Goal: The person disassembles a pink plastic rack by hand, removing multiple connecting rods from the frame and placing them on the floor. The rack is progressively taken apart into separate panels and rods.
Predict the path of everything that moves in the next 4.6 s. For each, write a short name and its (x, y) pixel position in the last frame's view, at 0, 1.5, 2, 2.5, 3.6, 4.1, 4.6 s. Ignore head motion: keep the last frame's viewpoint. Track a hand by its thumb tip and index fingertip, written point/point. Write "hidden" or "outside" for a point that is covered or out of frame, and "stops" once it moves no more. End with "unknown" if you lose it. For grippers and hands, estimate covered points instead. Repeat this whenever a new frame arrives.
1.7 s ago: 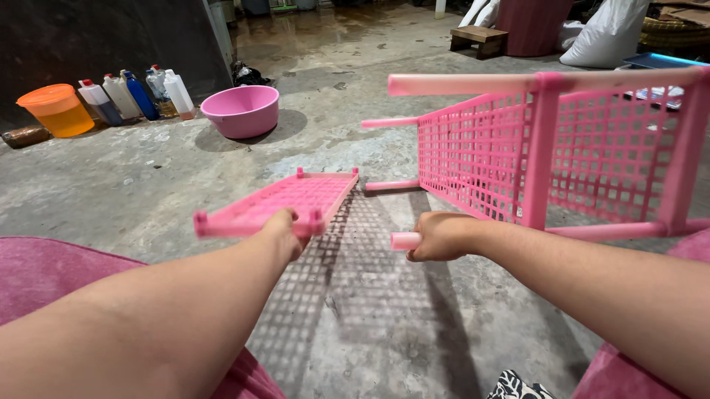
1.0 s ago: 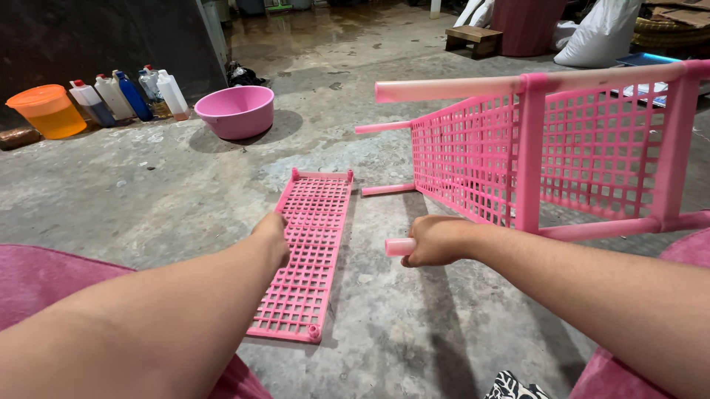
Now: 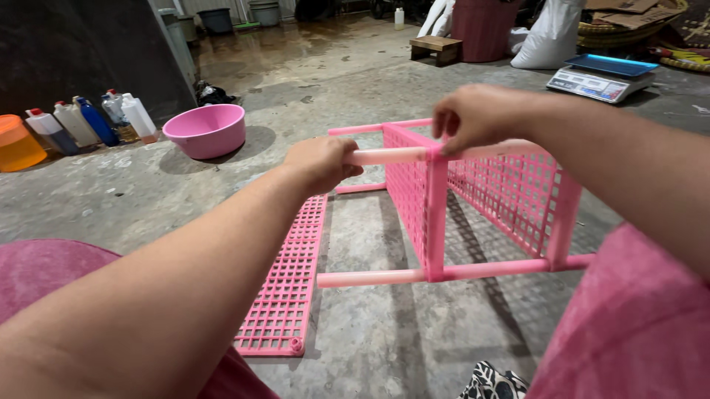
pink plastic rack: (472, 199) (453, 212) (456, 210) (455, 209) (452, 207) (449, 202) (454, 170)
pink plastic rod: (372, 156) (362, 214) (340, 210) (358, 212) (269, 253) (271, 250) (273, 247)
pink plastic rod: (372, 278) (355, 320) (353, 314) (353, 314) (356, 313) (352, 302) (351, 252)
pink plastic rod: (355, 130) (342, 136) stops
left hand: (358, 172)/(353, 160) (392, 237)/(366, 234) (375, 214)/(367, 216) (383, 232)/(368, 231) (271, 262)/(277, 253) (360, 286)/(361, 261) (381, 263)/(370, 254)
right hand: (442, 160)/(442, 142) (432, 235)/(442, 232) (433, 227)/(444, 224) (435, 227)/(447, 225) (440, 225)/(453, 221) (434, 209)/(440, 203) (432, 135)/(443, 107)

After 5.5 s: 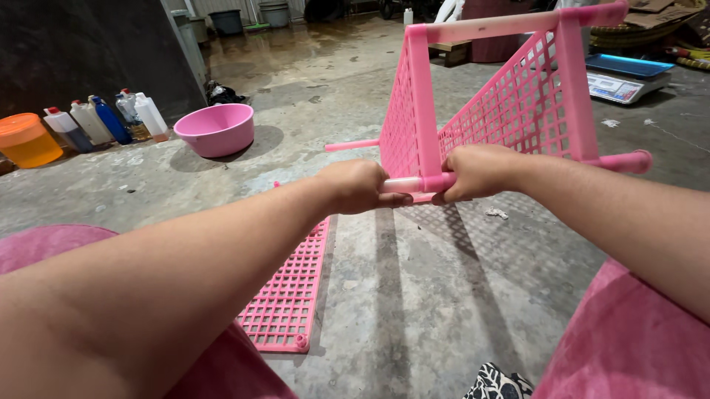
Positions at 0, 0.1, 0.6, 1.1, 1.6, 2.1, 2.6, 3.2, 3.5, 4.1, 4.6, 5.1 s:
pink plastic rack: (472, 116) (473, 117) (473, 124) (474, 117) (474, 112) (474, 114) (474, 115) (474, 114) (474, 114) (476, 110) (482, 126) (452, 145)
pink plastic rod: (361, 187) (363, 187) (366, 201) (362, 192) (363, 188) (363, 189) (365, 192) (297, 242) (277, 294) hidden hidden hidden
pink plastic rod: hidden hidden hidden hidden hidden hidden hidden (361, 201) (359, 201) (369, 223) (380, 246) (361, 299)
pink plastic rod: (352, 144) (354, 145) (355, 141) (355, 144) (356, 143) (357, 144) (358, 142) (355, 143) (353, 143) (354, 157) (353, 184) (355, 230)
left hand: (409, 206)/(372, 203) (410, 206)/(376, 205) (414, 224)/(377, 219) (398, 204)/(379, 201) (396, 201)/(381, 197) (386, 199)/(376, 197) (393, 211)/(375, 214) (310, 250)/(321, 229) (290, 255)/(289, 230) (392, 218)/(388, 172) (439, 182)/(394, 140) (441, 143)/(404, 171)
right hand: (441, 206)/(452, 189) (443, 207)/(452, 191) (454, 213)/(460, 206) (453, 204)/(457, 195) (454, 200)/(461, 191) (451, 199)/(457, 190) (451, 203)/(457, 192) (452, 203)/(459, 191) (451, 204)/(459, 192) (455, 174)/(463, 157) (468, 132)/(474, 115) (457, 173)/(477, 164)

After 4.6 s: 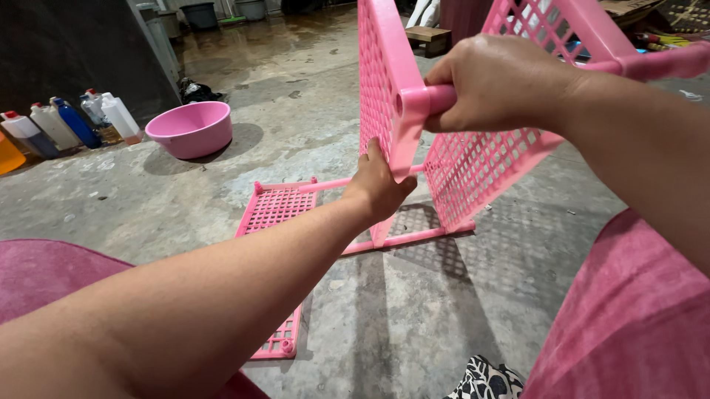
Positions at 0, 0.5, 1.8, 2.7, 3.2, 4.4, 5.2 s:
pink plastic rack: (455, 122) (427, 141) (447, 193) (407, 217) (419, 203) (426, 203) (433, 204)
pink plastic rod: (357, 247) (348, 297) (334, 374) (320, 258) (311, 192) (309, 209) (312, 212)
pink plastic rod: (327, 185) (332, 232) (353, 318) (331, 340) (333, 314) (340, 315) (351, 318)
left hand: (415, 179)/(369, 138) (415, 139)/(380, 169) (384, 374)/(369, 363) (382, 277)/(382, 265) (383, 208)/(351, 212) (346, 231)/(328, 225) (359, 235)/(340, 230)
right hand: (440, 128)/(445, 110) (431, 170)/(451, 160) (377, 186)/(387, 200) (421, 272)/(429, 262) (423, 198)/(431, 190) (432, 205)/(441, 197) (445, 201)/(450, 197)

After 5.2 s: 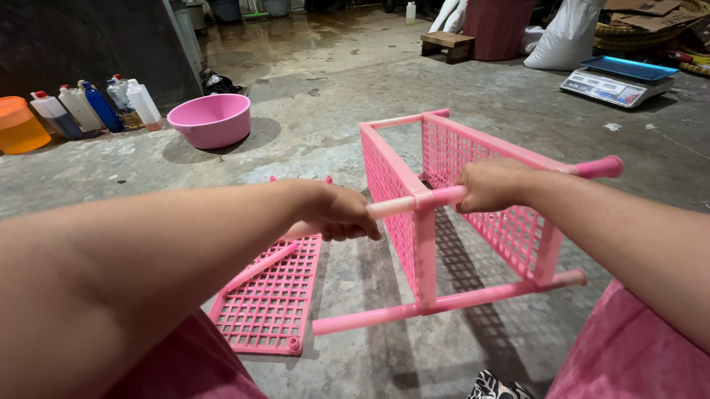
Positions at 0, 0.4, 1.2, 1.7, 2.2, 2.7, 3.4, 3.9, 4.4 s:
pink plastic rack: (453, 211) (452, 206) (453, 207) (454, 208) (454, 207) (460, 208) (456, 202) (462, 163) (460, 137)
pink plastic rod: (353, 215) (348, 207) (352, 211) (351, 214) (345, 210) (271, 237) (290, 313) stops
pink plastic rod: (364, 319) (363, 312) (366, 314) (366, 312) (368, 312) (374, 311) (362, 302) (357, 246) (360, 214)
left hand: (377, 237)/(358, 231) (372, 224)/(362, 223) (377, 237)/(361, 234) (373, 224)/(363, 224) (377, 231)/(362, 230) (297, 237)/(290, 242) (358, 292)/(363, 263) (386, 261)/(382, 255) (394, 229)/(376, 222)
right hand: (464, 209)/(470, 205) (465, 211)/(472, 205) (468, 210)/(471, 207) (469, 214)/(473, 210) (477, 210)/(480, 208) (478, 215)/(487, 211) (464, 200)/(469, 191) (439, 144)/(458, 124) (438, 223)/(445, 215)

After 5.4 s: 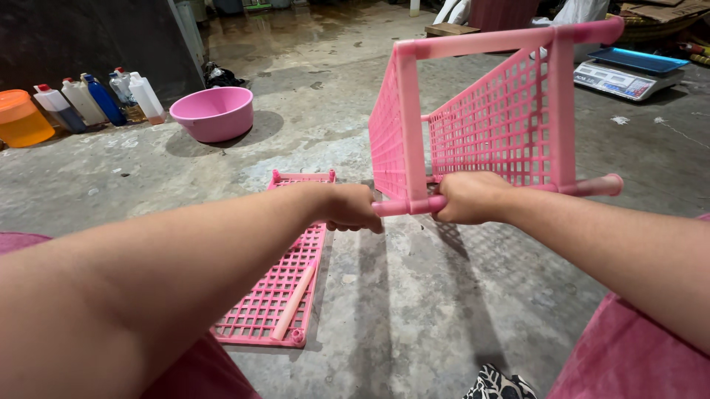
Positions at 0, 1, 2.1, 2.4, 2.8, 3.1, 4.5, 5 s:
pink plastic rod: (355, 211) (362, 211) (359, 215) (352, 212) (359, 221) (310, 233) (290, 312) (290, 312)
left hand: (377, 232)/(365, 228) (381, 223)/(369, 224) (384, 235)/(368, 232) (376, 222)/(370, 220) (387, 240)/(368, 238) (330, 252)/(315, 250) (414, 185)/(388, 131) (398, 185)/(380, 133)
right hand: (443, 217)/(444, 213) (450, 218)/(446, 212) (452, 218)/(449, 212) (451, 218)/(448, 211) (451, 219)/(450, 213) (452, 218)/(451, 209) (421, 237)/(434, 234) (411, 222)/(420, 227)

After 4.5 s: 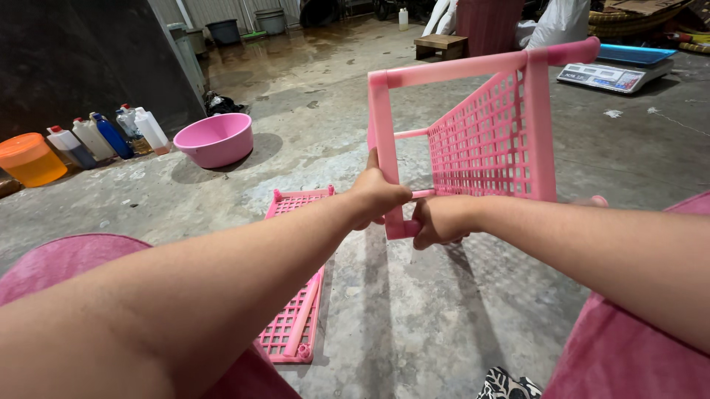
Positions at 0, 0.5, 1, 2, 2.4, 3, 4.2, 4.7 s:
pink plastic rack: (457, 150) (454, 146) (455, 148) (453, 146) (452, 145) (452, 144) (435, 225) (434, 237)
left hand: (409, 195)/(381, 145) (394, 196)/(374, 147) (396, 197)/(378, 148) (397, 195)/(380, 148) (393, 195)/(380, 147) (386, 196)/(375, 153) (386, 214)/(361, 177) (381, 240)/(369, 192)
right hand: (421, 246)/(434, 241) (410, 231)/(420, 236) (411, 241)/(425, 240) (409, 241)/(424, 239) (411, 244)/(422, 239) (409, 242)/(418, 237) (415, 214)/(433, 206) (404, 247)/(435, 242)

